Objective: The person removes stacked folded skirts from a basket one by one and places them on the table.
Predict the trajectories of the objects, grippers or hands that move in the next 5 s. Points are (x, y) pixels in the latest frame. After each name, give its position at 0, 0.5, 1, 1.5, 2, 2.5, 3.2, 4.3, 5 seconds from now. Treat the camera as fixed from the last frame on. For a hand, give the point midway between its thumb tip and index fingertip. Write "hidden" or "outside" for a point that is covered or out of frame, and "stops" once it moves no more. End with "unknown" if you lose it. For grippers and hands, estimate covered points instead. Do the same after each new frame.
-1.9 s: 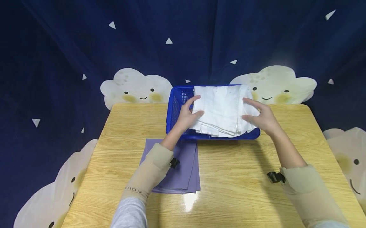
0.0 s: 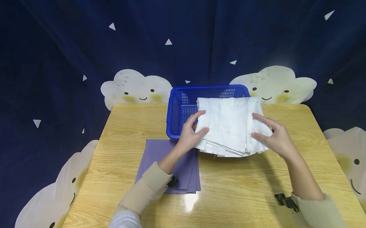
folded white pleated skirt: (230, 126) (232, 132) (232, 137) (233, 143) (235, 148) (236, 153) (237, 158) (236, 164) (235, 170)
left hand: (208, 121) (209, 127) (210, 133) (211, 139) (213, 144) (214, 149) (216, 156) (215, 165) (214, 170)
right hand: (253, 123) (253, 130) (255, 135) (256, 141) (258, 146) (260, 151) (261, 159) (260, 166) (258, 172)

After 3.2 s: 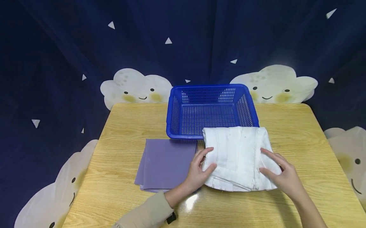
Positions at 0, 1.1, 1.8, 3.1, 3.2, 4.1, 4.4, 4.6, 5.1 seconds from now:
folded white pleated skirt: (238, 158) (237, 164) (236, 170) (233, 168) stops
left hand: (216, 156) (215, 165) (215, 170) (213, 165) stops
right hand: (261, 159) (261, 166) (258, 172) (253, 167) stops

